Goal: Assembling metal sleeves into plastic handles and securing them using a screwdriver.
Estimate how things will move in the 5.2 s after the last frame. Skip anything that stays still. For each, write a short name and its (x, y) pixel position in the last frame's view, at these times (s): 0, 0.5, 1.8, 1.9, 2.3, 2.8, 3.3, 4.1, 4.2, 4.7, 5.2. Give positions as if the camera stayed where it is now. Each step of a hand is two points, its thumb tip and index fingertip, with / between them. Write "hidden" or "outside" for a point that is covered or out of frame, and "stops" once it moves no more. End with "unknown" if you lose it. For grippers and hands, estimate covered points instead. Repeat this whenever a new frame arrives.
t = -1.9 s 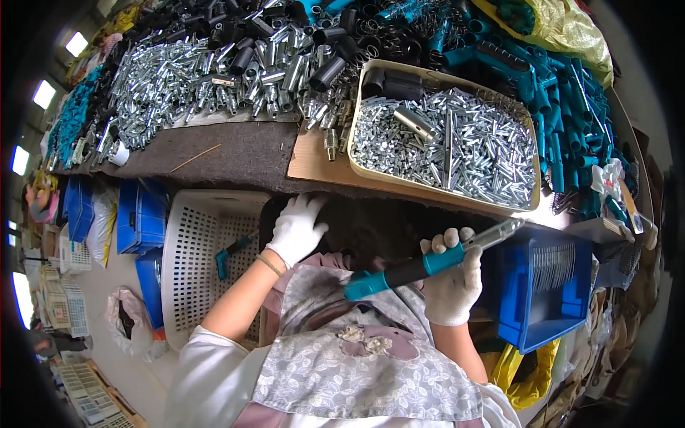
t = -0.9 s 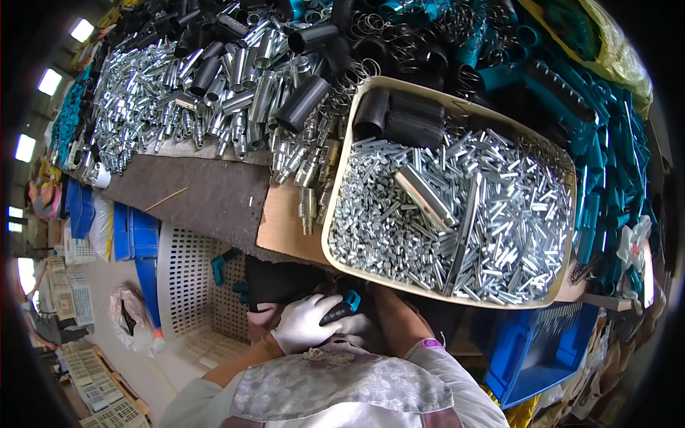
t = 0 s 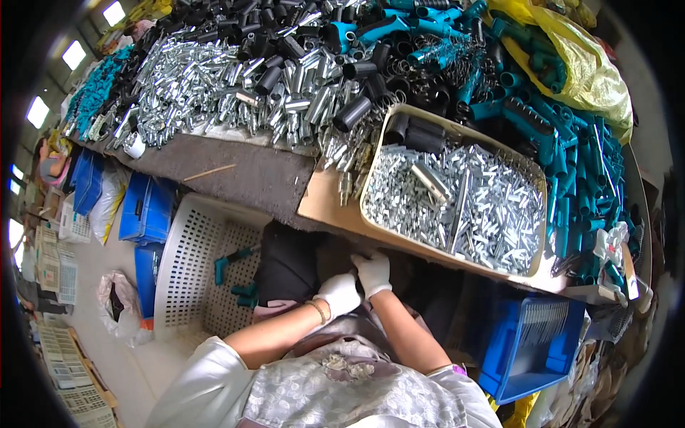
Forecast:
assembled teal and black pistol-grip tool: hidden hidden hidden hidden hidden hidden (322, 271) (264, 286) (262, 281) (246, 285) (246, 285)
left hand: (362, 292)/(357, 283) (365, 295)/(362, 292) (373, 298)/(369, 284) (370, 299)/(365, 285) (369, 294)/(367, 286) (372, 296)/(367, 288) (314, 295)/(311, 260) (264, 303)/(263, 300) (267, 303)/(268, 302) (296, 122)/(300, 116) (330, 100)/(328, 96)
right hand: (354, 258)/(356, 251) (354, 262)/(358, 255) (361, 255)/(363, 250) (359, 256)/(359, 251) (356, 256)/(355, 251) (355, 254)/(358, 248) (395, 250)/(388, 241) (364, 285)/(358, 281) (335, 283)/(329, 275) (334, 107)/(340, 108) (341, 107)/(350, 99)

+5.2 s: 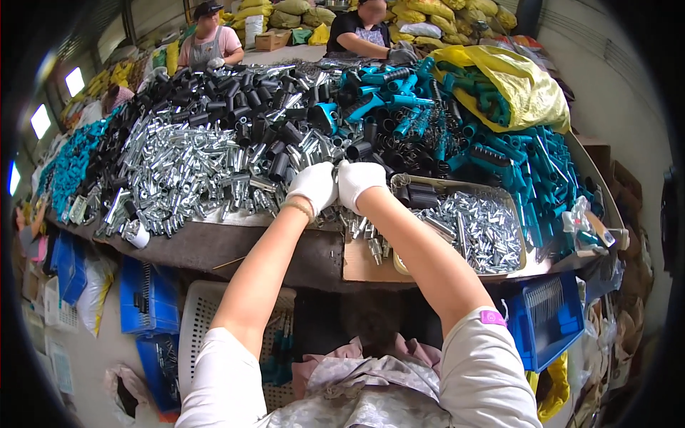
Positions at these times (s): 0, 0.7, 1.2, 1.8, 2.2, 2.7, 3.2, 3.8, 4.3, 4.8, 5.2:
slotted metal sleeve: hidden (289, 255) (339, 272) (374, 308) (359, 309) (352, 279) (358, 283) (357, 239) (386, 209) (399, 209) (409, 243)
long narrow metal barrel: hidden hidden (351, 194) (372, 291) (367, 299) (361, 309) hidden hidden (397, 259) (399, 264) (401, 267)
dark coil spring: hidden hidden hidden hidden hidden (451, 165) (461, 142) (416, 195) (434, 207) (487, 215) (475, 273)
left hand: (336, 179)/(331, 175) (291, 264)/(288, 251) (342, 282)/(340, 271) (391, 317)/(380, 302) (379, 315)/(368, 301) (362, 283)/(363, 271) (371, 289)/(367, 276) (384, 248)/(357, 204) (412, 201)/(414, 196) (424, 220)/(414, 205) (411, 254)/(392, 231)
right hand: (347, 184)/(351, 175) (345, 191)/(345, 182) (352, 222)/(344, 198) (403, 223)/(399, 197) (402, 169)/(400, 159) (451, 168)/(453, 153) (463, 144)/(464, 130) (444, 197)/(442, 185) (444, 220)/(449, 208) (478, 215)/(488, 203) (478, 280)/(478, 269)

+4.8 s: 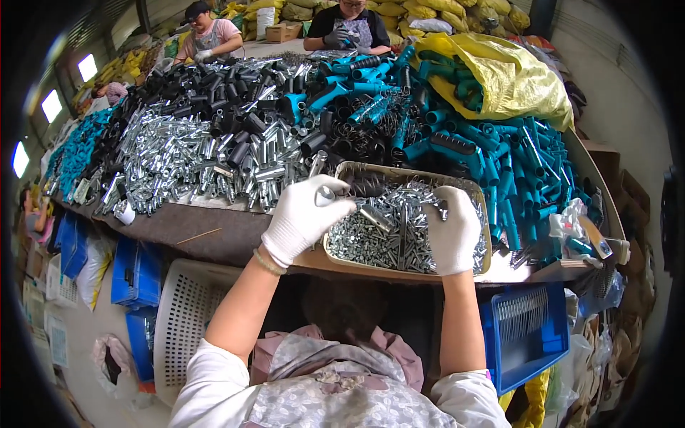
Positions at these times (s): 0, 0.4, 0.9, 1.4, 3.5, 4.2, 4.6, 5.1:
slotted metal sleeve: (325, 195) (327, 228) (330, 279) (366, 323) (326, 292) (327, 311) (347, 329) (345, 326)
long narrow metal barrel: (308, 248) (308, 252) (307, 257) (347, 323) (304, 316) (296, 322) (316, 333) (314, 330)
dark coil spring: (439, 208) (412, 270) (351, 303) (382, 324) (340, 280) (344, 304) (366, 325) (365, 323)
thin metal firing pin: hidden hidden hidden hidden (353, 325) (396, 300) (384, 319) (383, 319)
left hand: (351, 206)/(345, 191) (344, 243)/(327, 218) (295, 251)/(311, 235) (360, 335)/(371, 308) (323, 318)/(316, 294) (316, 328)/(312, 306) (332, 338)/(332, 319) (333, 337)/(335, 313)
right hand: (429, 206)/(439, 193) (415, 279)/(416, 266) (361, 313)/(355, 305) (385, 330)/(384, 320) (358, 328)/(355, 316) (406, 305)/(405, 302) (390, 321)/(387, 317) (386, 322)/(384, 318)

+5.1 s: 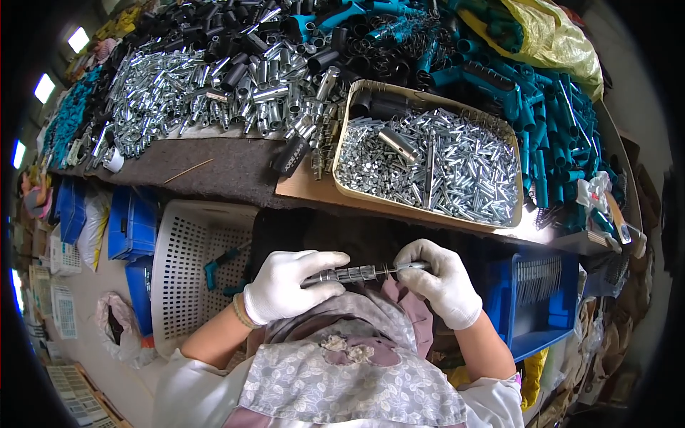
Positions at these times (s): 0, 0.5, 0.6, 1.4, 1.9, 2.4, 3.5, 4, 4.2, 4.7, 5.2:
long narrow metal barrel: (317, 278) (323, 283) (320, 284) (324, 278) (322, 279) (310, 272) (324, 281) (332, 304) hidden hidden hidden
teal plastic handle tube: hidden hidden hidden hidden hidden hidden (431, 261) (376, 303) (368, 305) (373, 292) (367, 275)
left hand: (339, 287)/(343, 259) (342, 293)/(350, 266) (343, 297)/(351, 271) (342, 284)/(346, 261) (342, 289)/(346, 265) (330, 286)/(333, 262) (346, 291)/(347, 265) (349, 330)/(356, 284) (349, 332)/(360, 287) (371, 307)/(376, 276) (354, 295)/(356, 261)
right hand: (403, 272)/(400, 267) (391, 281)/(392, 271) (380, 287)/(389, 271) (390, 287)/(384, 264) (386, 302)/(379, 269) (499, 230)/(499, 212) (446, 264)/(451, 241) (382, 309)/(378, 285) (375, 312)/(369, 275) (386, 272)/(381, 251) (413, 161)/(414, 158)

